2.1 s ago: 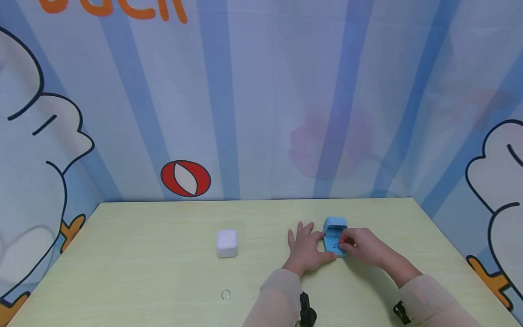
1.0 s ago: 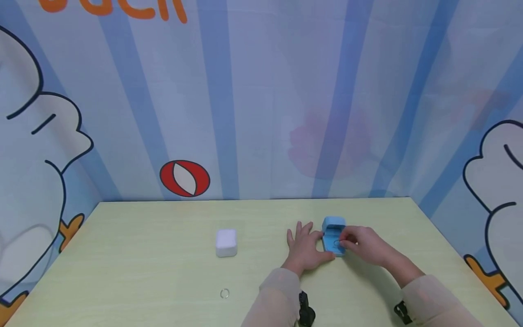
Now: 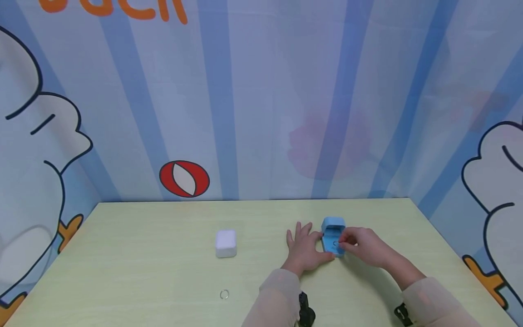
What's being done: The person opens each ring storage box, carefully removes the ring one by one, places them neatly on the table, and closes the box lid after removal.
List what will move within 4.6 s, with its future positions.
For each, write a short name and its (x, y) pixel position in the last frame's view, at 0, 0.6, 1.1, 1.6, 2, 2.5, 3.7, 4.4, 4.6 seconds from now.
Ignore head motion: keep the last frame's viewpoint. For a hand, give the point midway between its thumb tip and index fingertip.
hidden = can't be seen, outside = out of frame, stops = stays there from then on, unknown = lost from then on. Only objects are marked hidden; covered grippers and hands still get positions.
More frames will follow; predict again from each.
thin metal ring: (337, 243) (337, 246) (338, 249) (338, 251) (339, 253) (340, 256) (344, 262) stops
right hand: (332, 239) (333, 240) (334, 243) (334, 245) (335, 246) (335, 248) (336, 252) (337, 256) (337, 257)

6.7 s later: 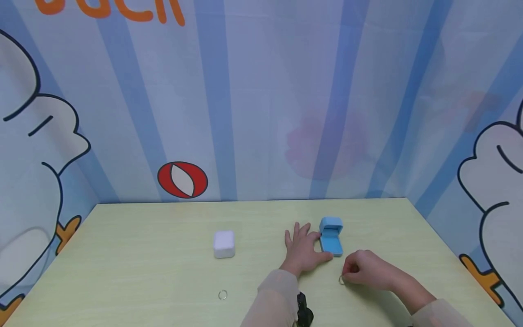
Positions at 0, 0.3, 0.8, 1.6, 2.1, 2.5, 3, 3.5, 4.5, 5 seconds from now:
right hand: (335, 269) (335, 271) (337, 272) (337, 274) (336, 272) (334, 267) (332, 260) (332, 253) (336, 235) (338, 227)

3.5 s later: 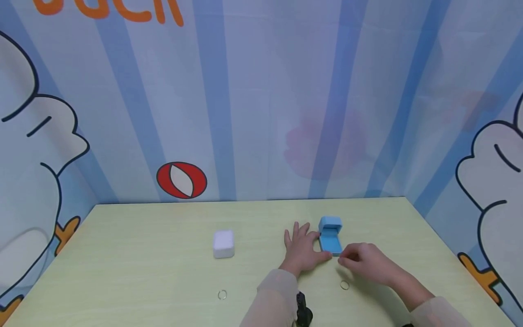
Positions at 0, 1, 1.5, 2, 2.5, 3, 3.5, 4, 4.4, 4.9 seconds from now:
right hand: (331, 253) (335, 234) (337, 226) (338, 222) (338, 221) (336, 218) (335, 215) (331, 214) stops

